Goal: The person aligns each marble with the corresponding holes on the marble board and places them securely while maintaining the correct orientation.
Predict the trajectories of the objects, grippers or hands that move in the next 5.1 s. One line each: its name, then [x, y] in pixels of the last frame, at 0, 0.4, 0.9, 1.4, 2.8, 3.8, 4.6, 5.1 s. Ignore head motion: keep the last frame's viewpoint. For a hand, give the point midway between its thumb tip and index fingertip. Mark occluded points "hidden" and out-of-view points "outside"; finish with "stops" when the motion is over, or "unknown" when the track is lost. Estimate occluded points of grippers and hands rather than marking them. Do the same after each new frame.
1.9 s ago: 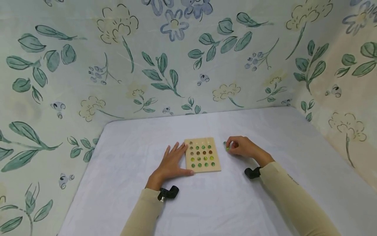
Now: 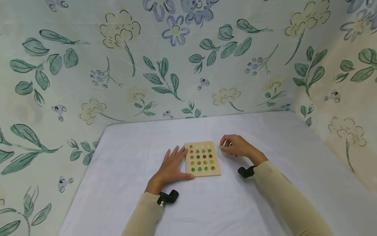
yellow-green glass marble: [221, 147] [216, 145] [210, 145] [204, 144] [197, 145] stops
right hand: [224, 149] [219, 147] [212, 145] [206, 144] [200, 145] [200, 146] [202, 143] [209, 141]

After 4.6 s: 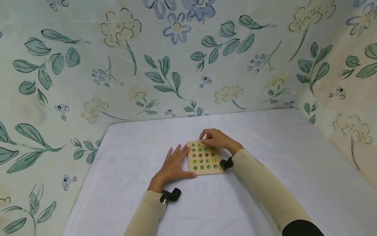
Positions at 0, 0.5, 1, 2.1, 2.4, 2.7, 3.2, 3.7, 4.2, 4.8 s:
right hand: [204, 141] [211, 140] [219, 141] [230, 145] [231, 146] [233, 147] [235, 148] stops

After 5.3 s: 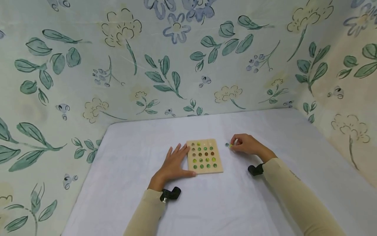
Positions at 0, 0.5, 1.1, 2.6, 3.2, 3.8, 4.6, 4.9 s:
yellow-green glass marble: [231, 146] [229, 144] [221, 140] [207, 142] stops
right hand: [235, 147] [233, 145] [224, 141] [209, 143] stops

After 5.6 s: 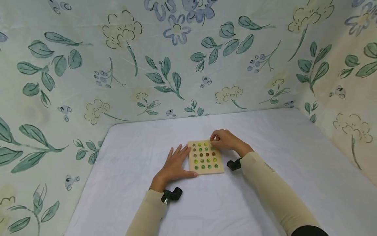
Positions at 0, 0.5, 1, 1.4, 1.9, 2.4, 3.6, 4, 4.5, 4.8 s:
blue-green glass marble: hidden hidden hidden hidden [227, 144] [228, 144] [228, 144] [227, 144] [221, 142] [219, 143]
right hand: [214, 143] [220, 143] [225, 143] [228, 144] [231, 145] [232, 146] [232, 146] [231, 145] [225, 144] [223, 144]

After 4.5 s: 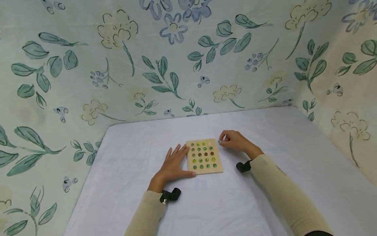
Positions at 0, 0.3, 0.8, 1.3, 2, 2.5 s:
blue-green glass marble: [220, 142] [217, 142] [212, 142] stops
right hand: [223, 143] [221, 143] [216, 144] stops

